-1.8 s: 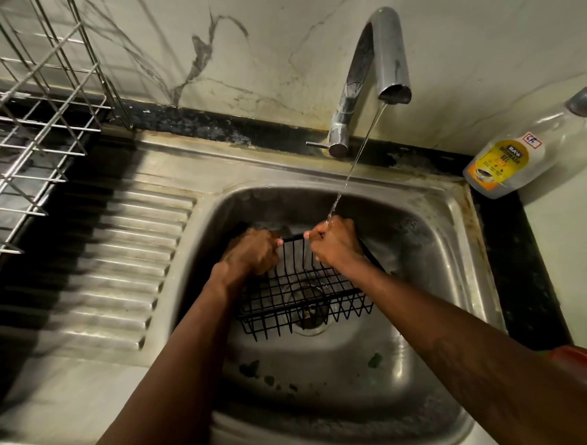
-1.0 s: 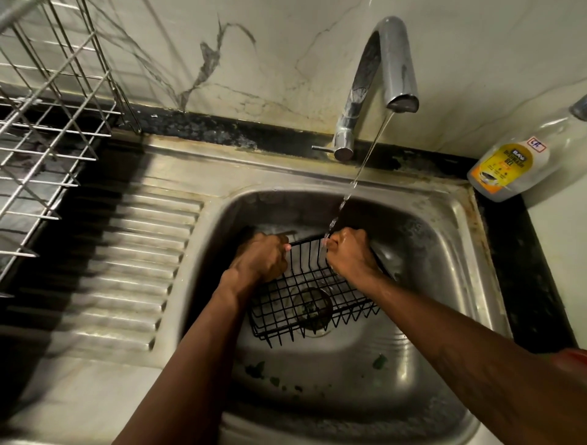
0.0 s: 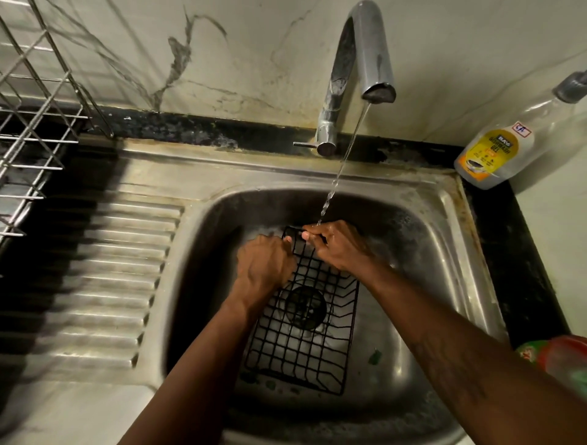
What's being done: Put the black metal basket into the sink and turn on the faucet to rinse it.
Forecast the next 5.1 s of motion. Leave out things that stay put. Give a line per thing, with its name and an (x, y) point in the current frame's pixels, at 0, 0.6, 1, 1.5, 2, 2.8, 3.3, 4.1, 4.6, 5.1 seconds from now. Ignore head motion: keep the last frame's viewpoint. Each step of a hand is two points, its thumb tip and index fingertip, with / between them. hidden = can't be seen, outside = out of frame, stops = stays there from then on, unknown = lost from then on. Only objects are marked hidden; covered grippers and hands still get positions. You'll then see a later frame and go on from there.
black wire basket: (305, 312) (332, 313) (325, 316) (321, 315) (322, 315) (324, 313) (326, 311) (329, 302) (334, 303) (333, 311)
left hand: (291, 239)/(282, 251) (288, 263)/(291, 268) (277, 260)/(278, 263) (271, 257)/(274, 263) (280, 257)/(278, 263) unknown
right hand: (306, 234)/(302, 229) (325, 238)/(317, 239) (307, 245)/(304, 250) (313, 241)/(306, 244) (306, 255)/(302, 252) (304, 242)/(313, 234) (332, 267)/(337, 263) (305, 249)/(312, 243) (304, 247)/(315, 241) (298, 236)/(303, 240)

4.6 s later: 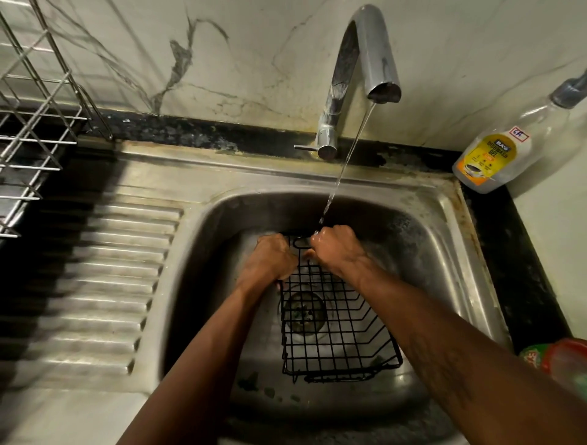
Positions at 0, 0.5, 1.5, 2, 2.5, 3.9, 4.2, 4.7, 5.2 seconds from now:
black wire basket: (334, 307) (333, 315) (321, 319) (307, 315) (303, 316) (329, 316) (340, 290) (334, 293) (310, 285)
left hand: (286, 255)/(287, 262) (300, 254)/(298, 258) (276, 262)/(275, 264) (268, 256)/(269, 258) (265, 257)/(266, 260) (290, 256)/(283, 252) (286, 253)/(282, 259) (274, 258)/(272, 257) (251, 260)/(251, 261)
right hand: (303, 250)/(315, 245) (298, 239)/(303, 243) (298, 248)/(313, 242) (298, 262)/(304, 244) (305, 254)/(312, 242) (291, 243)/(277, 235) (297, 241)/(284, 237) (285, 248)/(270, 246) (307, 245)/(285, 236)

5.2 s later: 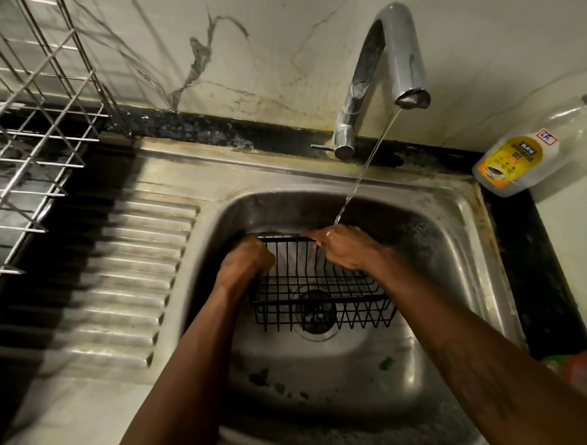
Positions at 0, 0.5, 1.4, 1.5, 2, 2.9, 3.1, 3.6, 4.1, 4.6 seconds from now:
black wire basket: (322, 284) (334, 293) (329, 301) (330, 292) (335, 294) (347, 297) (354, 303) (356, 300) (356, 295) (347, 294)
left hand: (264, 258)/(264, 259) (270, 262)/(269, 262) (273, 263)/(267, 262) (273, 265)/(271, 264) (280, 264)/(275, 264) (289, 264)/(288, 264) (307, 267)/(298, 262) (307, 256)/(301, 253) (302, 257)/(295, 254) (293, 258)/(286, 257)
right hand: (320, 244)/(298, 234) (360, 252)/(355, 257) (300, 248)/(290, 248) (330, 248)/(325, 252) (304, 246)/(299, 248) (322, 252)/(318, 243) (303, 264)/(308, 241) (310, 259)/(311, 244) (301, 258)/(308, 229) (300, 258)/(309, 237)

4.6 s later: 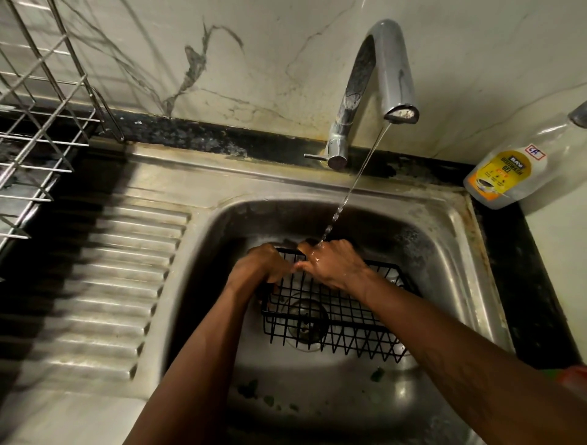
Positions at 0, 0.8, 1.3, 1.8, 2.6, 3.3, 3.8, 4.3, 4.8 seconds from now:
black wire basket: (339, 304) (332, 303) (318, 296) (318, 306) (315, 299) (306, 303) (303, 297) stops
left hand: (285, 267)/(279, 265) (272, 266)/(269, 270) (256, 272)/(255, 279) (260, 271)/(258, 278) (252, 271)/(253, 279) (285, 257)/(281, 264) (282, 249)/(272, 259) stops
right hand: (292, 266)/(302, 245) (297, 280)/(303, 246) (304, 256)/(315, 254) (302, 268)/(316, 260) (309, 266)/(312, 249) (310, 286)/(306, 250) (300, 263)/(311, 246) (311, 265)/(311, 247) (312, 273)/(317, 252)

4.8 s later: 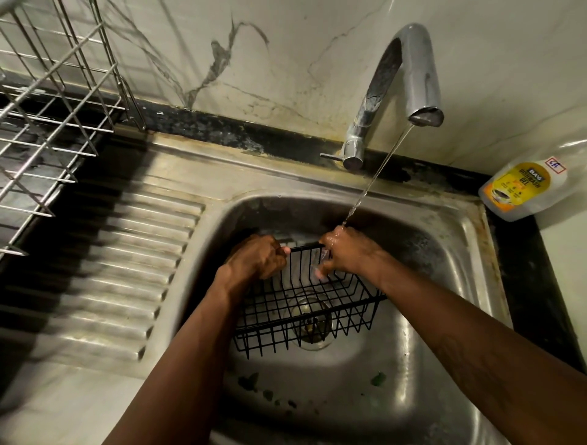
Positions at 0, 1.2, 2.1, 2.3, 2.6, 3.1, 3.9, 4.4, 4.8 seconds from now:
black wire basket: (306, 299) (305, 304) (296, 332) (320, 333) (346, 335) (338, 335) (333, 327) (339, 321) (334, 327)
left hand: (289, 246)/(276, 258) (281, 255)/(266, 266) (302, 264)/(287, 262) (303, 265)/(299, 257) (299, 270)/(297, 275) (296, 266)/(289, 264) (288, 260)/(283, 260) stops
right hand: (319, 272)/(324, 252) (321, 256)/(328, 247) (309, 252)/(308, 249) (305, 252)/(303, 247) (332, 252)/(324, 253) (324, 258)/(326, 262) (338, 259)/(334, 258) (329, 248)/(335, 254) (295, 258)/(296, 255)

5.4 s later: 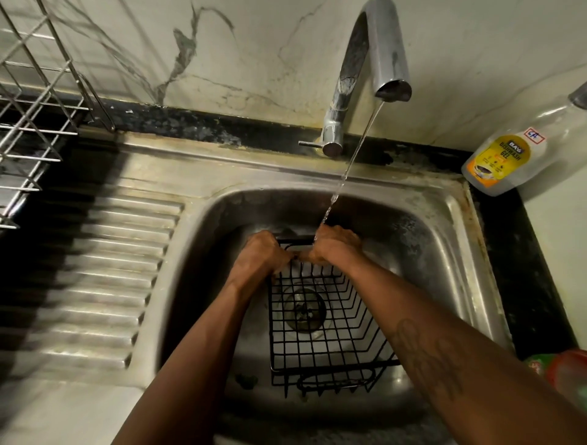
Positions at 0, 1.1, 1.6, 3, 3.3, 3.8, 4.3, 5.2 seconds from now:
black wire basket: (328, 317) (327, 315) (327, 316) (330, 273) (335, 268) (335, 269) (301, 266) (301, 267)
left hand: (286, 253)/(278, 251) (281, 252)/(279, 244) (285, 255)/(275, 254) (271, 249)/(275, 259) (278, 234)/(276, 249) (273, 224)/(275, 250) (242, 239)/(246, 252) (239, 238)/(241, 248)
right hand: (296, 257)/(320, 243) (305, 246)/(290, 238) (291, 253)/(303, 240) (333, 249)/(316, 225) (281, 262)/(278, 260) (295, 250)/(288, 248) (281, 249)/(276, 247) (279, 257)/(274, 260)

